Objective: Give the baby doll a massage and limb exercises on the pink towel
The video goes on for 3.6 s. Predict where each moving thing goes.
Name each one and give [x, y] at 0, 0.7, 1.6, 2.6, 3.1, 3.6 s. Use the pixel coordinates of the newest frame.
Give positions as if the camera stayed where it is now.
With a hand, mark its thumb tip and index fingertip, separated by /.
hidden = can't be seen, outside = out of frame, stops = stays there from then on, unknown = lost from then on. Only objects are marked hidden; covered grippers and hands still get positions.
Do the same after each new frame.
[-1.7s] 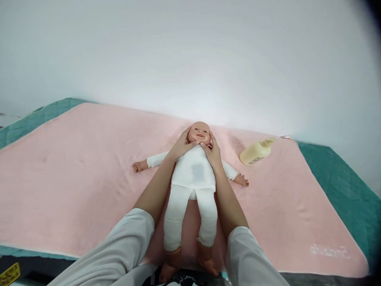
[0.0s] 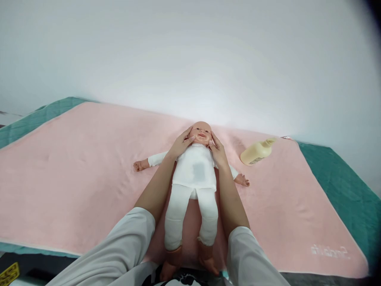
right hand: [210, 139]/[211, 131] [211, 138]/[210, 131] [213, 141]/[214, 135] [272, 128]/[268, 125] [265, 134]/[264, 128] [265, 134]/[265, 129]

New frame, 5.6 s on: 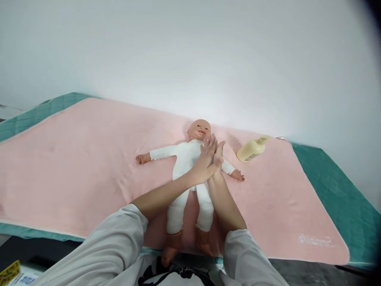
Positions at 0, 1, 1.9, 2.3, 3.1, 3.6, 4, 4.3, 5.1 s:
left hand: [224, 158]/[220, 140] [220, 157]/[219, 143] [223, 183]/[222, 162] [195, 159]/[188, 163] [189, 156]/[191, 157] [191, 160]/[192, 160] [198, 177]/[202, 177] [200, 183]/[206, 178] [199, 163]/[201, 151]

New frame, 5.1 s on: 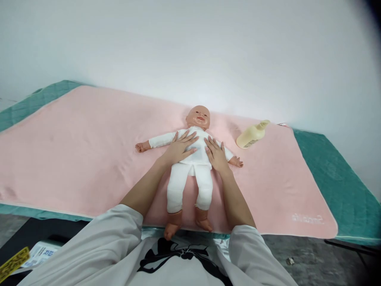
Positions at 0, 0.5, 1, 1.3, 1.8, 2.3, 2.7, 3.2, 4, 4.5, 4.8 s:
left hand: [197, 150]/[199, 138] [185, 140]/[187, 131] [185, 140]/[187, 131] unknown
right hand: [206, 147]/[204, 139] [208, 147]/[205, 138] [195, 164]/[187, 164] [195, 161]/[187, 155] [198, 149]/[196, 137] [205, 146]/[206, 137] [205, 146]/[207, 137] [205, 146]/[208, 138] [206, 147]/[207, 138] [208, 145]/[208, 138] [201, 159]/[191, 157]

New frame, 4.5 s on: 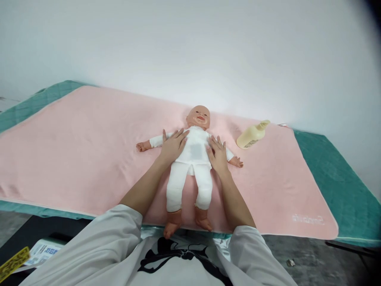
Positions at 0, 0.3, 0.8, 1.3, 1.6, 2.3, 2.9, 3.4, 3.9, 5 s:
right hand: [208, 145]/[208, 138] [201, 158]/[191, 157] [193, 160]/[185, 151] [196, 150]/[195, 138] [203, 147]/[205, 137] [205, 147]/[207, 138] [207, 147]/[207, 139] [206, 147]/[207, 139] [201, 157]/[192, 154] [197, 149]/[195, 137]

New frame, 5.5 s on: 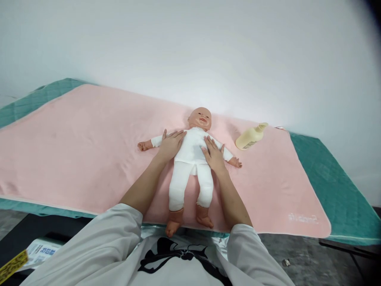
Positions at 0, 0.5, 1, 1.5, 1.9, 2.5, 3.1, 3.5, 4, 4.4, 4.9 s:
left hand: [182, 139]/[187, 133] [181, 139]/[188, 133] [181, 139]/[187, 133] [179, 136]/[179, 124] [154, 133]/[157, 128] [144, 144]/[144, 143] [144, 139]/[144, 138] [143, 138]/[143, 136] [142, 138]/[143, 137] [143, 139]/[143, 136] [147, 140]/[145, 137]
right hand: [203, 147]/[204, 137] [204, 146]/[207, 138] [205, 147]/[207, 138] [211, 147]/[209, 141] [238, 155]/[233, 153] [239, 160]/[239, 162] [239, 157]/[241, 155] [239, 157]/[241, 155] [242, 157]/[242, 157] [243, 159]/[242, 155] [239, 158]/[240, 156]

